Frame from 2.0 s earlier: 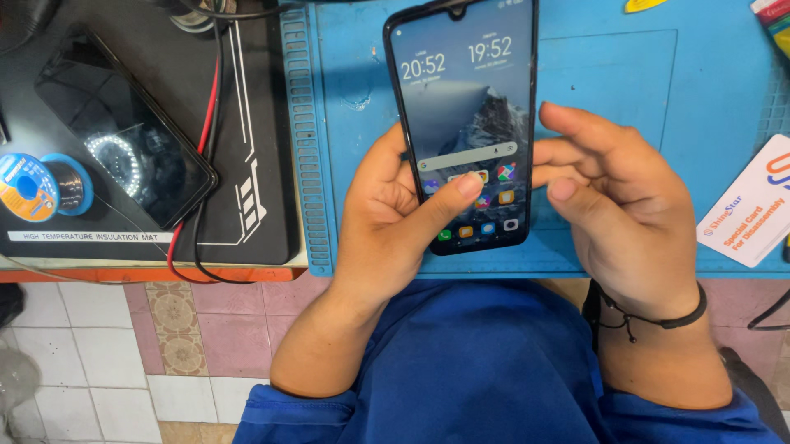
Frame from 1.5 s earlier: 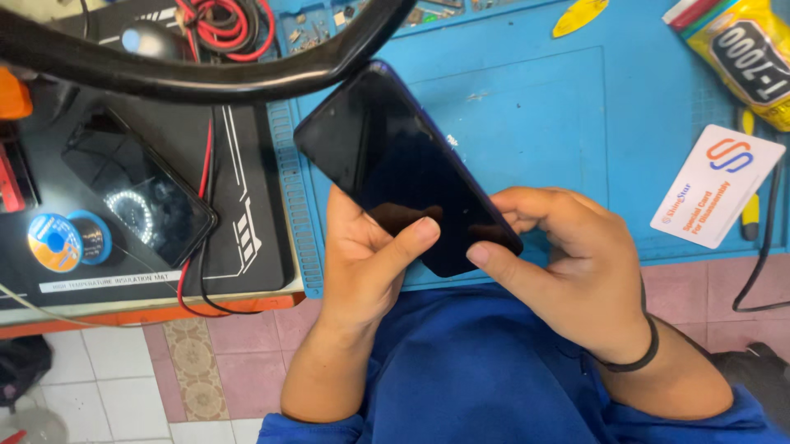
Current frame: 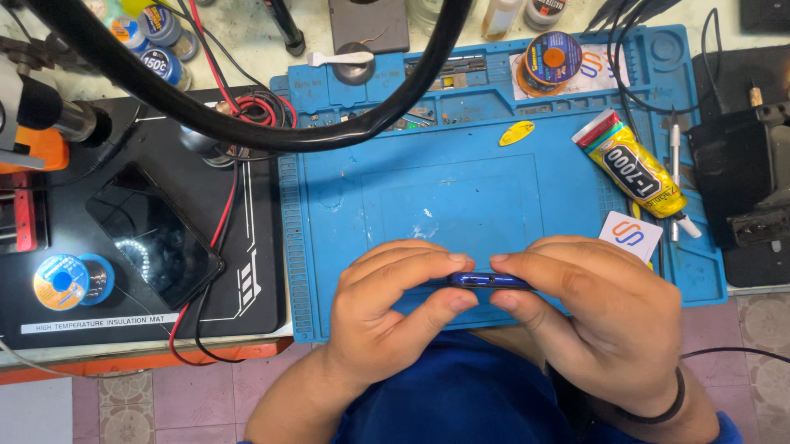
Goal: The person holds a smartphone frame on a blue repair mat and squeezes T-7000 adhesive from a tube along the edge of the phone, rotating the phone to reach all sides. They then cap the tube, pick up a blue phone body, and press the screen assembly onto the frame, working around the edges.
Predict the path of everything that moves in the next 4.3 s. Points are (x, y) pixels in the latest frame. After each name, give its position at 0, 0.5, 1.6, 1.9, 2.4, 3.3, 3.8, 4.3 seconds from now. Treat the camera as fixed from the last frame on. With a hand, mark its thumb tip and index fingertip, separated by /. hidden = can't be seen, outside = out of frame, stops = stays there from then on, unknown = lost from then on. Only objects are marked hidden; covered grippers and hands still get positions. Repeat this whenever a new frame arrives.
blue smartphone: (481, 280) (514, 255) (436, 298) (446, 308) (403, 305) (408, 304) (412, 287) (412, 257)
left hand: (472, 302)/(462, 259) (444, 281)/(436, 248) (421, 321)/(418, 288) (447, 330)/(444, 289) (363, 306)/(328, 279) (370, 290)/(332, 271) (374, 301)/(334, 266) (414, 289)/(386, 252)
right hand: (492, 298)/(506, 260) (563, 284)/(589, 248) (474, 326)/(485, 280) (453, 333)/(469, 289) (470, 320)/(503, 276) (490, 352)/(531, 301) (495, 311)/(522, 273) (479, 289)/(482, 263)

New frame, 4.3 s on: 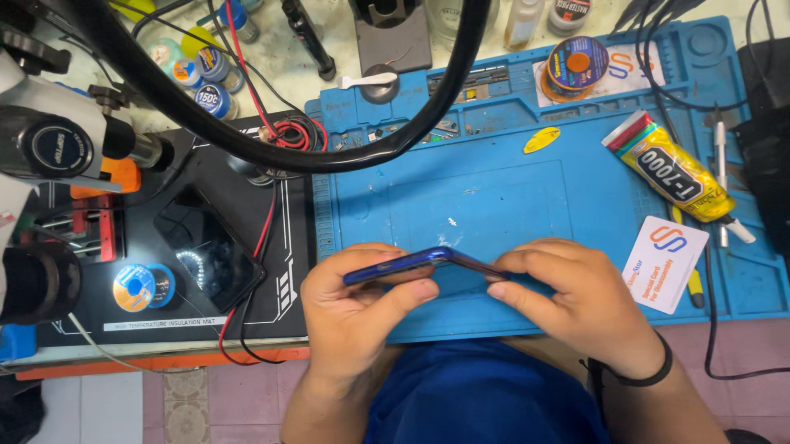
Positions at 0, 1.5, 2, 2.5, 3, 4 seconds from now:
blue smartphone: (426, 264) (479, 285) (479, 293) (484, 287) (493, 269) (479, 262)
left hand: (426, 294)/(398, 259) (471, 313)/(468, 294) (467, 322)/(468, 296) (466, 311)/(461, 281) (434, 286)/(423, 257) (478, 286)/(469, 254)
right hand: (495, 295)/(498, 269) (497, 304)/(514, 264) (501, 312)/(515, 278) (512, 311)/(521, 276) (560, 305)/(571, 277) (520, 305)/(523, 254)

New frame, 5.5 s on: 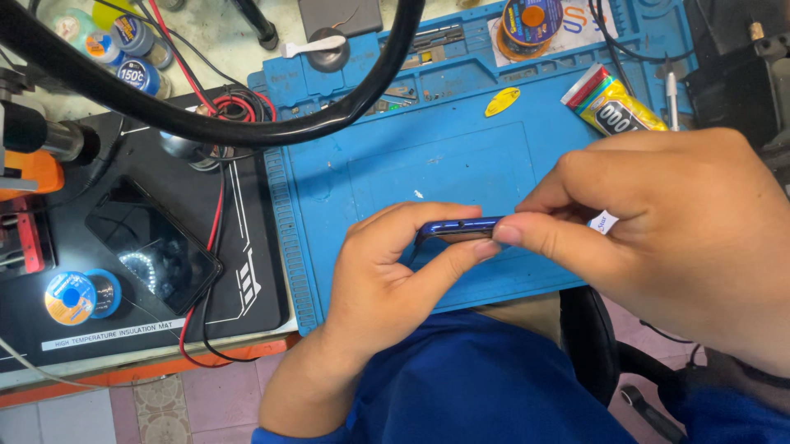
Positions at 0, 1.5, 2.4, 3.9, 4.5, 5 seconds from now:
blue smartphone: (459, 238) (453, 204) (446, 188) (435, 197) (435, 200) (428, 193)
left hand: (486, 250)/(477, 215) (464, 216)/(455, 176) (453, 202)/(443, 162) (440, 212)/(434, 176) (445, 221)/(438, 184) (439, 210)/(432, 170)
right hand: (522, 232)/(532, 213) (516, 189)/(518, 176) (517, 174)/(508, 160) (513, 184)/(492, 168) (507, 130)/(510, 132) (496, 176)/(487, 157)

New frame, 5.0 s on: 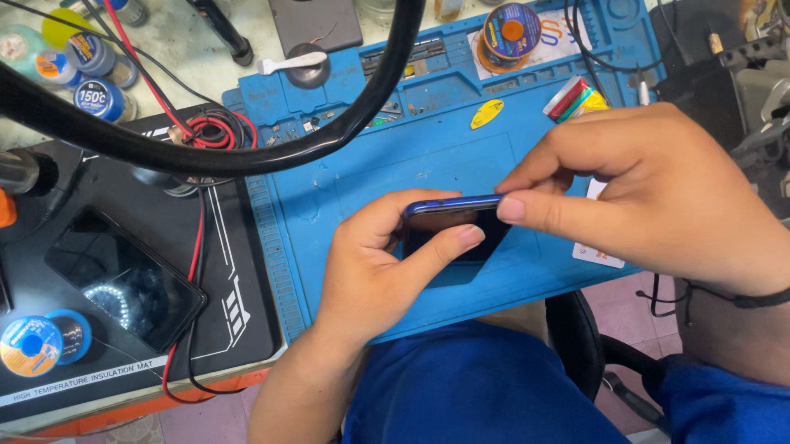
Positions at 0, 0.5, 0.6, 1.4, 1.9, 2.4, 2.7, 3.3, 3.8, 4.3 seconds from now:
blue smartphone: (457, 224) (458, 227) (457, 225) (481, 248) (483, 240) (480, 236) stops
left hand: (470, 241)/(459, 200) (468, 242)/(457, 198) (470, 239)/(456, 195) (479, 255)/(485, 222) (487, 246)/(494, 210) (493, 238)/(496, 202) (492, 238)/(496, 198) (492, 238)/(495, 200) (487, 235)/(490, 195) (486, 233)/(489, 193)
right hand: (531, 206)/(517, 185) (538, 212)/(518, 188) (533, 207)/(517, 187) (519, 244)/(504, 218) (521, 222)/(506, 202) (502, 214)/(511, 193) (527, 221)/(511, 193) (504, 220)/(515, 199) (517, 207)/(509, 189) (502, 215)/(501, 192)

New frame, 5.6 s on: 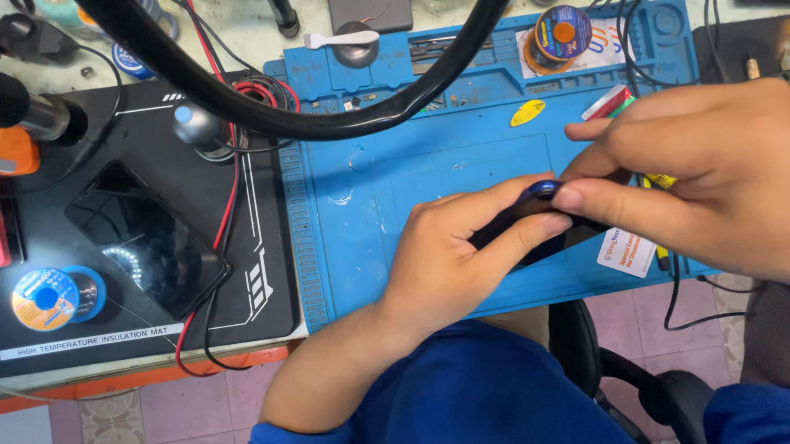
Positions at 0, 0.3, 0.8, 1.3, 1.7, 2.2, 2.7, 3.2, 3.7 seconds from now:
blue smartphone: (541, 220) (552, 223) (538, 223) (539, 229) (537, 233) (538, 240) (551, 243) stops
left hand: (556, 231)/(559, 183) (555, 236)/(555, 193) (550, 232)/(554, 190) (543, 239)/(549, 200) (543, 245)/(549, 213) (545, 253)/(548, 217) (541, 247)/(546, 212) (553, 251)/(555, 221) (548, 247)/(552, 218)
right hand: (564, 198)/(568, 181) (611, 126)/(606, 135) (596, 202)/(562, 164) (584, 223)/(565, 202) (551, 161)/(570, 174) (608, 220)/(578, 180) (554, 229)/(567, 208) (579, 154)/(590, 168) (630, 227)/(593, 182)

